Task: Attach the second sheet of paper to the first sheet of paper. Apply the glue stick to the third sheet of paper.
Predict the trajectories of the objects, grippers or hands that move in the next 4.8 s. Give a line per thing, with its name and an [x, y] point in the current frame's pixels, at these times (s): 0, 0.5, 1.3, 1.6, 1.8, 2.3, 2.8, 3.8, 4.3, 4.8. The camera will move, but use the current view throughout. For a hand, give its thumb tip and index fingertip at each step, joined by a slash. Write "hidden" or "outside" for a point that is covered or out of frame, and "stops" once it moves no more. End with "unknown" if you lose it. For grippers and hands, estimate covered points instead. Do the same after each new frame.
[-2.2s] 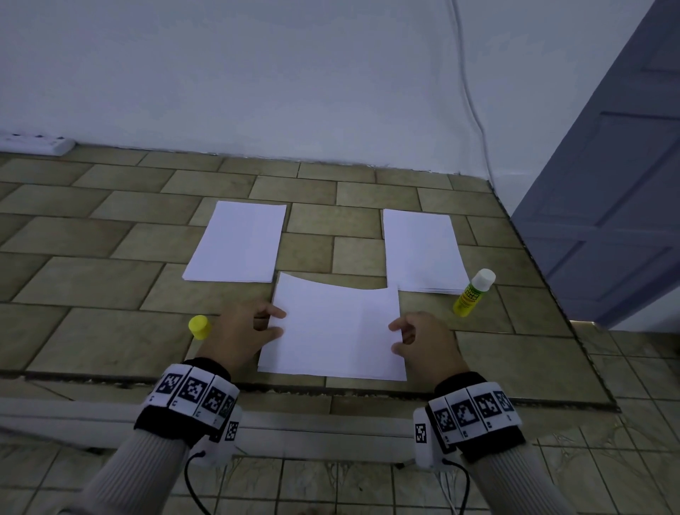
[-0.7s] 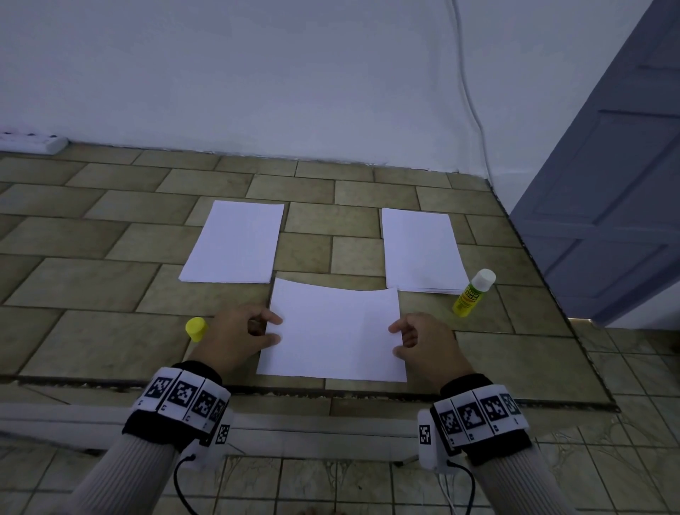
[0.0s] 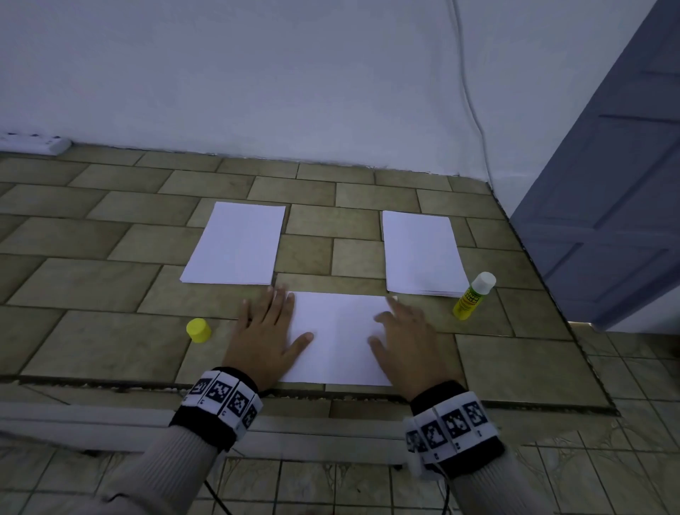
white paper sheet (first and second glued together): [335, 338] [335, 338] [335, 338] [335, 338] [335, 338] [335, 338] [335, 340] [335, 252] [330, 247] [329, 244]
left hand: [309, 328]/[288, 293] [302, 325]/[282, 310] [302, 325]/[284, 305] [302, 325]/[284, 301] [302, 324]/[284, 304] [302, 324]/[284, 305] [313, 341]/[284, 296] [314, 346]/[292, 294] [315, 347]/[294, 297] [312, 322]/[302, 280]
right hand: [370, 332]/[372, 314] [311, 330]/[326, 298] [305, 336]/[322, 309] [364, 330]/[378, 296] [376, 326]/[392, 296] [368, 334]/[381, 299] [372, 317]/[370, 299] [371, 268]/[372, 258] [358, 274]/[368, 261] [374, 232]/[380, 223]

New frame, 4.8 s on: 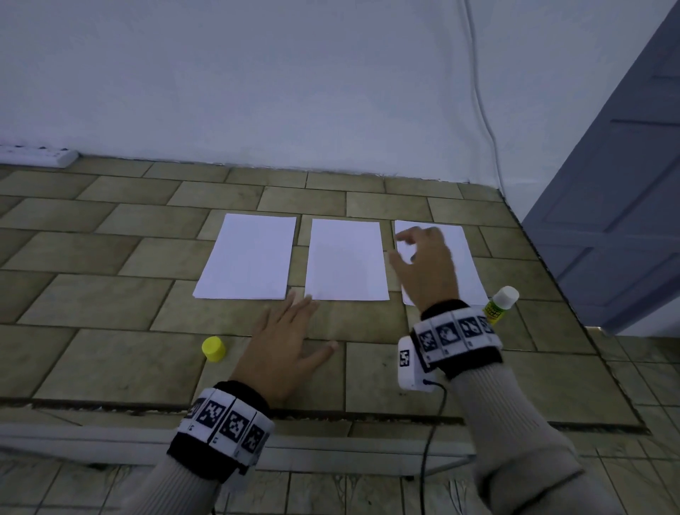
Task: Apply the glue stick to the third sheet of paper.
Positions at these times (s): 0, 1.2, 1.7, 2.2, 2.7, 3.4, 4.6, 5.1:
yellow glue stick: [498, 306] [496, 308] [483, 307] [441, 299] [377, 304] [306, 297] [392, 302] [302, 329]
white paper sheet (third): [249, 256] [256, 253] [372, 323] [356, 351] [349, 361] [354, 364] stops
left hand: [333, 342]/[319, 295] [274, 264]/[254, 255] [332, 351]/[340, 323] [327, 355]/[317, 321] [318, 376]/[305, 336] [317, 373]/[305, 336] [324, 389]/[300, 327] [328, 388]/[306, 322]
right hand: [392, 246]/[398, 236] [483, 315]/[493, 312] [469, 310]/[489, 302] [433, 302]/[441, 290] [368, 310]/[382, 302] [297, 307]/[306, 294] [381, 313]/[391, 309] [292, 339]/[300, 322]

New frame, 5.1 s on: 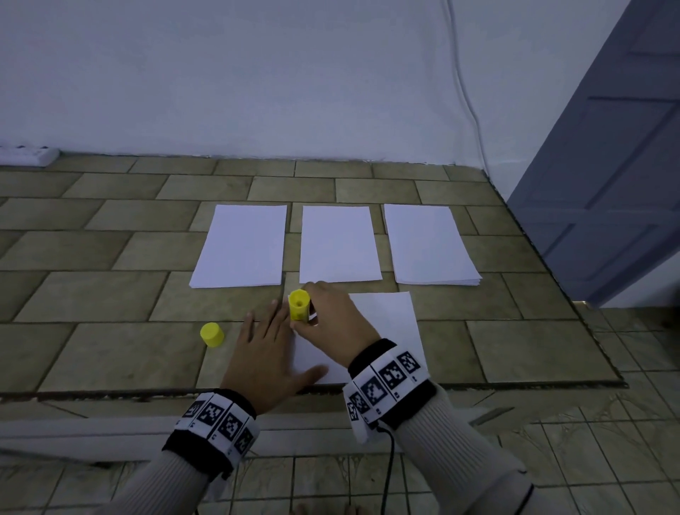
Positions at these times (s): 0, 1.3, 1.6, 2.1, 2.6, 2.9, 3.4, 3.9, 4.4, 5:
yellow glue stick: [300, 309] [298, 344] [323, 342] [425, 338] [314, 337] [293, 345] [304, 286] [351, 334] [348, 311] [391, 313]
left hand: [327, 364]/[303, 305] [324, 362]/[297, 323] [329, 372]/[296, 310] [328, 373]/[295, 306] [329, 371]/[296, 307] [328, 368]/[305, 323] [329, 373]/[290, 303] [327, 364]/[298, 309] stops
right hand: [290, 319]/[297, 304] [290, 355]/[298, 338] [317, 354]/[325, 342] [419, 350]/[425, 346] [310, 356]/[312, 334] [294, 362]/[292, 337] [305, 299]/[308, 281] [348, 349]/[353, 338] [346, 327]/[352, 318] [388, 328]/[391, 320]

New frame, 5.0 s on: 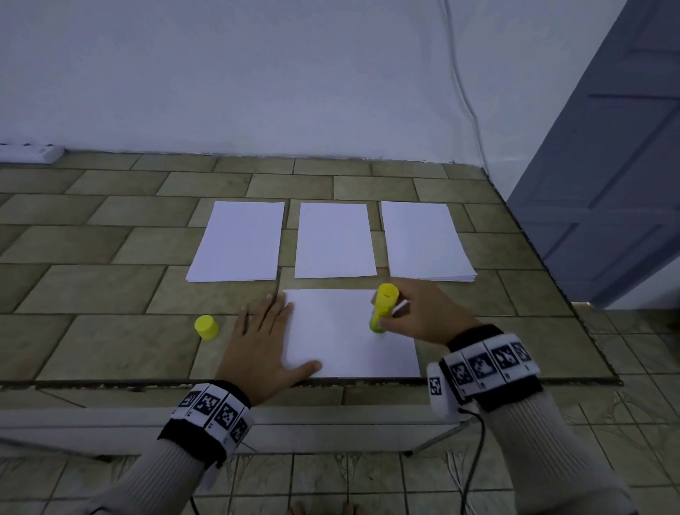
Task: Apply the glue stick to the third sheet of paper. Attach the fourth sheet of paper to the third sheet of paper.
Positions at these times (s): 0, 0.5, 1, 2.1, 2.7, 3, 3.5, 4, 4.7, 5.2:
yellow glue stick: [384, 308] [410, 326] [401, 270] [482, 275] stops
white paper sheet (fourth): [426, 240] [426, 240] [426, 240] [426, 240] [426, 240] [423, 238] [423, 240] [418, 240] [344, 284] [352, 300]
left hand: [319, 361]/[289, 304] [319, 361]/[289, 304] [319, 360]/[290, 302] [317, 356]/[287, 301] [311, 345]/[281, 299] [312, 347]/[285, 297] [304, 333]/[288, 293] [306, 335]/[291, 296] [294, 275]/[288, 256] [294, 303]/[295, 269]
right hand: [379, 322]/[383, 314] [403, 340]/[401, 328] [398, 283]/[399, 275] [469, 288]/[486, 293] [396, 260]/[418, 252] [400, 267]/[416, 268] [390, 272]/[419, 247] [407, 271]/[417, 259] [388, 322]/[378, 295] [406, 312]/[403, 292]

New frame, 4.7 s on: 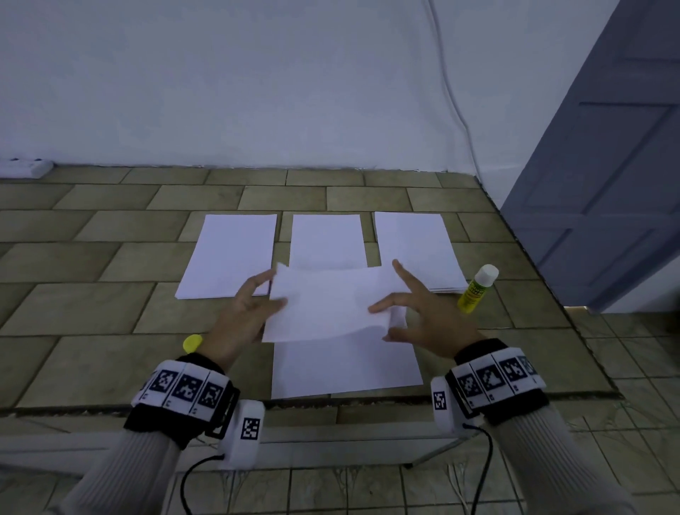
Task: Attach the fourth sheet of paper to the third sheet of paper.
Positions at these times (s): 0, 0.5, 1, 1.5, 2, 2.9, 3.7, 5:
white paper sheet (fourth): [335, 303] [344, 318] [342, 336] [343, 345] stops
left hand: [285, 292]/[279, 272] [285, 320]/[286, 285] [287, 332]/[291, 323] [290, 338]/[291, 324] [292, 342]/[292, 328] [291, 347]/[291, 331] [310, 330]/[290, 302] [308, 335]/[290, 304]
right hand: [383, 339]/[371, 311] [401, 327]/[397, 306] [399, 349]/[394, 324] [401, 359]/[397, 333] [404, 365]/[401, 337] [405, 365]/[401, 338] [325, 343]/[335, 311] [376, 333]/[385, 301]

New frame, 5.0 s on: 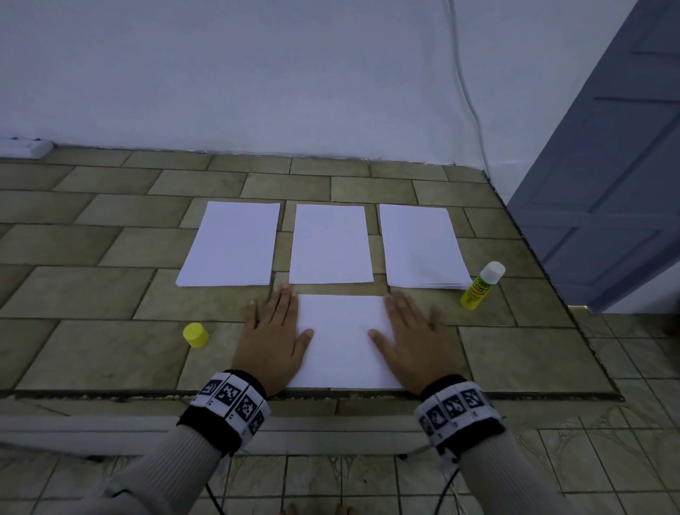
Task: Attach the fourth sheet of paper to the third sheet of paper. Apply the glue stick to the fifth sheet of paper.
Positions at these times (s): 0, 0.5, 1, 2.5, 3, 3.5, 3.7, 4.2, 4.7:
white paper sheet (fourth): [343, 341] [343, 341] [343, 341] [329, 241] stops
left hand: [309, 326]/[292, 294] [309, 328]/[291, 305] [315, 328]/[292, 292] [322, 337]/[294, 292] [322, 335]/[295, 293] [321, 334]/[295, 293] [317, 311]/[299, 279] [265, 271]/[231, 255] [256, 261]/[235, 254]
right hand: [378, 327]/[387, 295] [323, 335]/[335, 301] [386, 324]/[387, 297] [365, 255]/[366, 248] [352, 269]/[363, 250] [349, 267]/[366, 254] [371, 240]/[379, 229] [470, 266]/[521, 254] [474, 282]/[492, 278]

